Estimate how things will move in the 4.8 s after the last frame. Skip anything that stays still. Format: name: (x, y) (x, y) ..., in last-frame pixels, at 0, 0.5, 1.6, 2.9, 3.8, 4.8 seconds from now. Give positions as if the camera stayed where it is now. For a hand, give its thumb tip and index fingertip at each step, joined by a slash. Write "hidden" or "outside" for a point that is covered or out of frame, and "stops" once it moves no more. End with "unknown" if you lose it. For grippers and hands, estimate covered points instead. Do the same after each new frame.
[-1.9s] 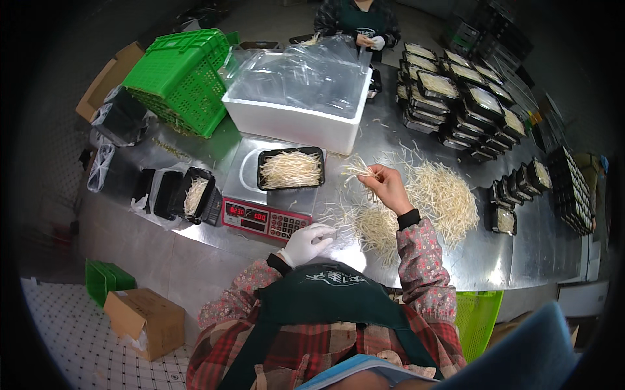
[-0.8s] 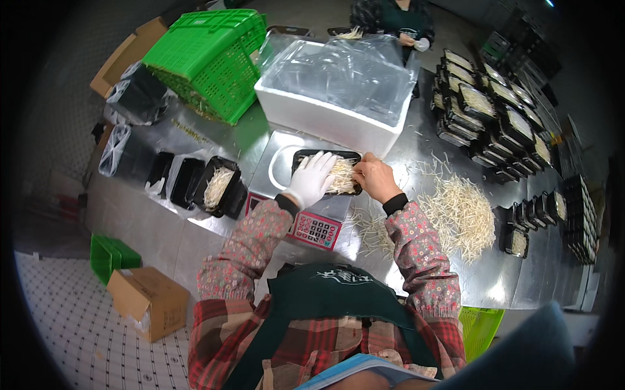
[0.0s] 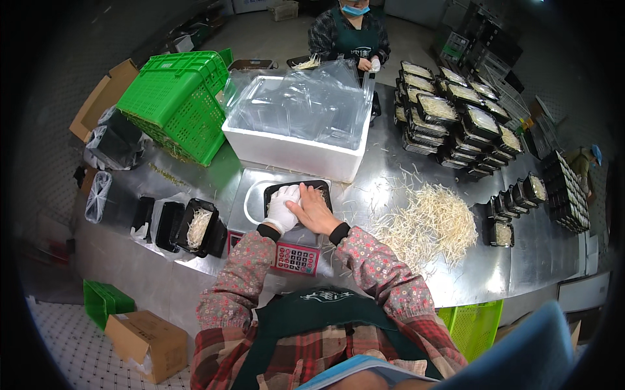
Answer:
black tray filled with bean sprouts: (299, 199) (303, 203) (295, 205) (313, 202) (456, 243) (510, 229)
clear plastic tray lid: hidden hidden (295, 203) (313, 200) (458, 243) (512, 228)
white glove: (283, 208) (272, 211) (254, 203) (269, 240) (399, 245) (359, 256)
left hand: (302, 204)/(302, 190) (289, 200)/(287, 184) (270, 188)/(267, 180) (283, 224)/(281, 224) (424, 247)/(425, 235) (388, 251)/(386, 253)
right hand: (290, 208)/(303, 187) (344, 139)/(346, 137) (320, 185)/(325, 182) (346, 217)/(354, 217) (468, 253)/(469, 253) (464, 267)/(456, 271)

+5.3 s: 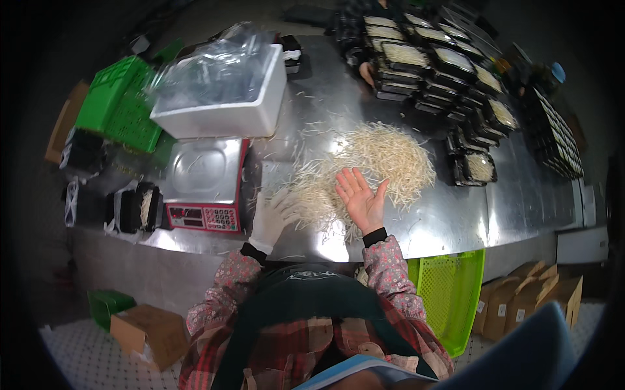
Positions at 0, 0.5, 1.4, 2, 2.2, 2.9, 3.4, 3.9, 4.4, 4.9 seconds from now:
white glove: (271, 217) (211, 257) (154, 298) (115, 193) (111, 192) (116, 203) stops
left hand: (260, 193)/(288, 190) (185, 249)/(195, 239) (144, 324)/(142, 311) (143, 322)/(146, 317) (164, 319)/(165, 315) (210, 355)/(207, 353) (189, 347)/(192, 342) (192, 343)/(192, 339) (191, 340)/(193, 334) (187, 325)/(189, 320)
right hand: (388, 179)/(355, 168) (215, 278)/(206, 268) (127, 272)/(129, 268) (106, 182)/(109, 182) (101, 178)/(103, 180) (110, 252)/(108, 239) (204, 297)/(207, 290) (181, 317)/(186, 313) (191, 312)/(197, 304) (201, 286)/(205, 282)

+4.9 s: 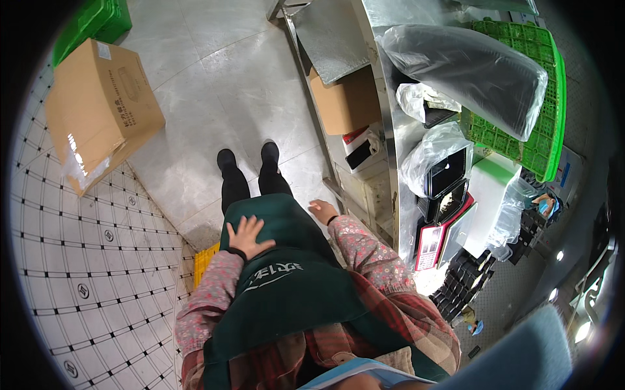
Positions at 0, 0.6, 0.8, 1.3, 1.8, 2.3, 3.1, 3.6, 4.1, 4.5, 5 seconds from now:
left hand: (264, 240)/(252, 218) (249, 228)/(230, 208) (244, 228)/(225, 206) (242, 225)/(225, 202) (242, 229)/(228, 209) (197, 286)/(191, 279) (168, 242)/(164, 230) (245, 277)/(242, 262) (245, 264)/(232, 249) (211, 257)/(204, 237) (143, 265)/(146, 256)
right hand: (310, 207)/(312, 203) (341, 184)/(349, 179) (352, 166)/(359, 171) (357, 153)/(376, 160) (306, 184)/(316, 176) (310, 243)/(311, 239) (304, 237)/(303, 221) (267, 279)/(253, 267) (251, 267)/(238, 254) (231, 256)/(226, 238) (298, 129)/(287, 139)

